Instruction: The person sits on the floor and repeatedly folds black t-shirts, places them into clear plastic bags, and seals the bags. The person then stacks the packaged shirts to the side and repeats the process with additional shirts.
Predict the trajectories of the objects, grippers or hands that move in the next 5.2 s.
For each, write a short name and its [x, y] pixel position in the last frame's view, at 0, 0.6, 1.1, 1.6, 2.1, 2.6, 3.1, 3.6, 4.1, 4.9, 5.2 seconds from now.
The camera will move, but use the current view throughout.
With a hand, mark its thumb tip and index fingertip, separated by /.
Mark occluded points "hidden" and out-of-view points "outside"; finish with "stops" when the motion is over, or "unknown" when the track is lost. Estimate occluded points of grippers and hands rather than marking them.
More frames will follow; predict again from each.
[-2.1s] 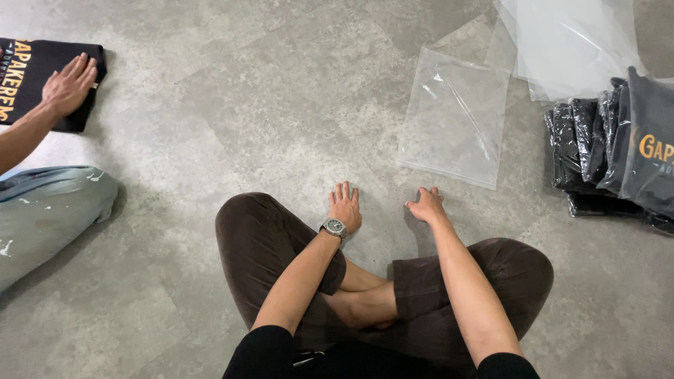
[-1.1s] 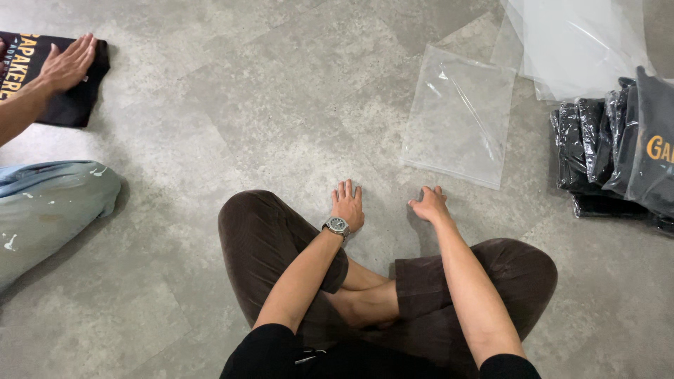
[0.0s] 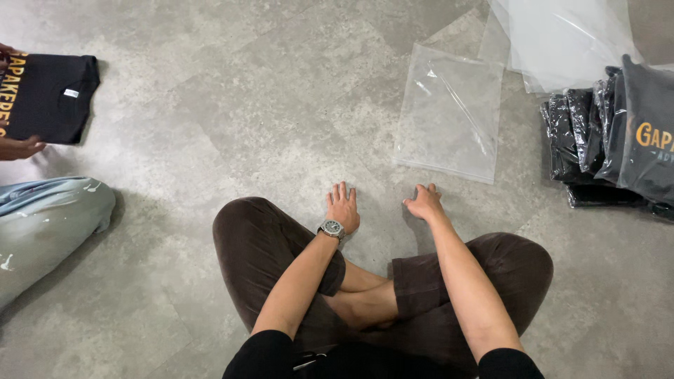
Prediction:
folded black t-shirt with orange lettering: [26, 97] [26, 97] [26, 97] [26, 97] [26, 97] [180, 107] [202, 114] [203, 107] [319, 137] [303, 172] [307, 175]
left hand: [353, 214]/[353, 190] [353, 215]/[353, 190] [354, 215]/[352, 190] [355, 215]/[353, 190] [353, 213]/[353, 190] [242, 147]/[239, 142] [154, 138]/[142, 129] [179, 152]/[164, 142] [306, 195]/[293, 182] [293, 192]/[282, 186] [303, 198]/[284, 191]
right hand: [405, 202]/[418, 189] [405, 201]/[416, 189] [405, 201]/[415, 190] [406, 200]/[416, 190] [409, 198]/[418, 190] [342, 168]/[341, 174] [243, 146]/[244, 152] [240, 144]/[248, 145] [367, 159]/[372, 159] [367, 182]/[372, 170] [359, 184]/[370, 170]

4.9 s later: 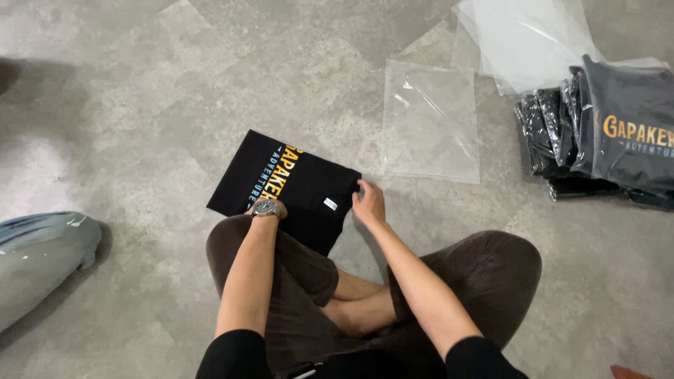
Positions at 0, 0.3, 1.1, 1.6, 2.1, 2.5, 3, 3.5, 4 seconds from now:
folded black t-shirt with orange lettering: [288, 191] [294, 193] [307, 186] [330, 189] [336, 189] [343, 190] stops
clear plastic bag: [431, 121] [431, 121] [431, 121] [431, 121] [431, 121] [431, 121] [431, 121] [401, 79] [290, 91]
left hand: [282, 211]/[270, 206] [292, 216]/[273, 210] [277, 208]/[263, 199] [295, 217]/[287, 191] [339, 226]/[323, 197] [347, 229]/[346, 197] [364, 260]/[366, 223] [367, 265]/[372, 230] [367, 248]/[368, 222]
right hand: [354, 195]/[357, 183] [346, 197]/[356, 183] [367, 194]/[373, 188] [369, 230]/[380, 217] [353, 217]/[361, 199] [392, 187]/[403, 174] [391, 158]/[401, 152] [373, 129]/[380, 121] [337, 155]/[346, 142]

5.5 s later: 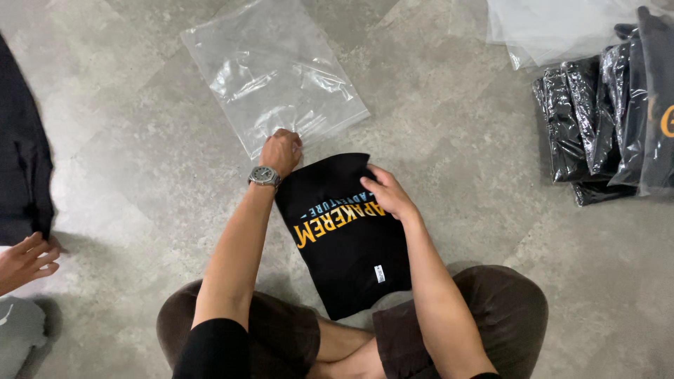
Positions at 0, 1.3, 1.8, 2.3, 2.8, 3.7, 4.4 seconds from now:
folded black t-shirt with orange lettering: [348, 234] [347, 211] [353, 203] [348, 200] [344, 201] [344, 201] [359, 230]
clear plastic bag: [276, 76] [273, 86] [269, 89] [265, 95] [264, 106] [306, 145] [328, 196]
left hand: [298, 149]/[298, 146] [268, 158]/[271, 151] [250, 156]/[255, 146] [269, 170]/[267, 170] [255, 183]/[245, 175] [284, 234]/[287, 228] [308, 280]/[303, 276]
right hand: [359, 179]/[357, 165] [272, 190]/[283, 182] [290, 175]/[289, 168] [276, 176]/[275, 170] [365, 119]/[364, 118] [398, 193]/[406, 201] [417, 219]/[418, 217]

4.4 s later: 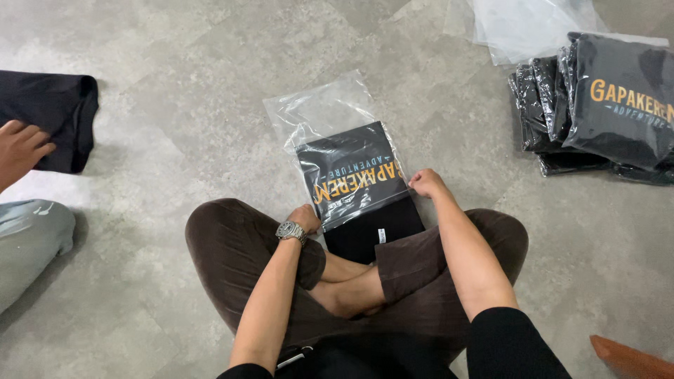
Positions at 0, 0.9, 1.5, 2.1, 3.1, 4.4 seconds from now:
folded black t-shirt with orange lettering: [360, 192] [353, 159] [350, 147] [350, 136] [342, 117] [332, 107]
clear plastic bag: [339, 149] [344, 125] [347, 124] [347, 111] [343, 111] [337, 109]
left hand: [315, 220]/[310, 221] [311, 201]/[308, 200] [299, 190]/[301, 189] [306, 176]/[302, 173] [303, 183]/[303, 190] [324, 192]/[313, 168]
right hand: [411, 183]/[412, 183] [405, 179]/[406, 179] [400, 180]/[401, 179] [400, 163]/[402, 162] [398, 173]/[399, 172] [366, 177]/[374, 157]

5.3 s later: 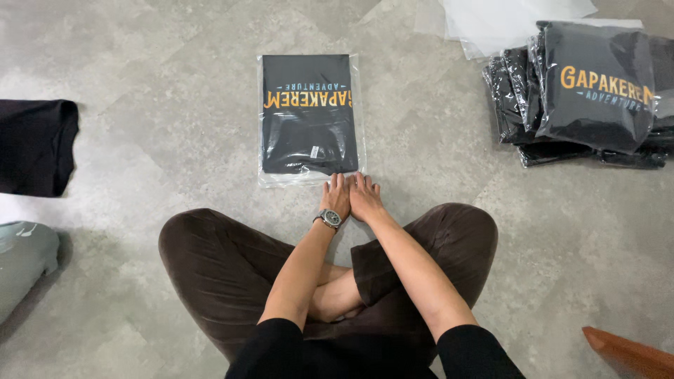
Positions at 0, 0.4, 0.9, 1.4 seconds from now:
left hand: [345, 193]/[349, 178] [334, 197]/[333, 179] [280, 198]/[283, 182] [289, 196]/[290, 179]
right hand: [356, 196]/[351, 178] [349, 207]/[351, 180] [344, 207]/[348, 182] [346, 197]/[350, 178]

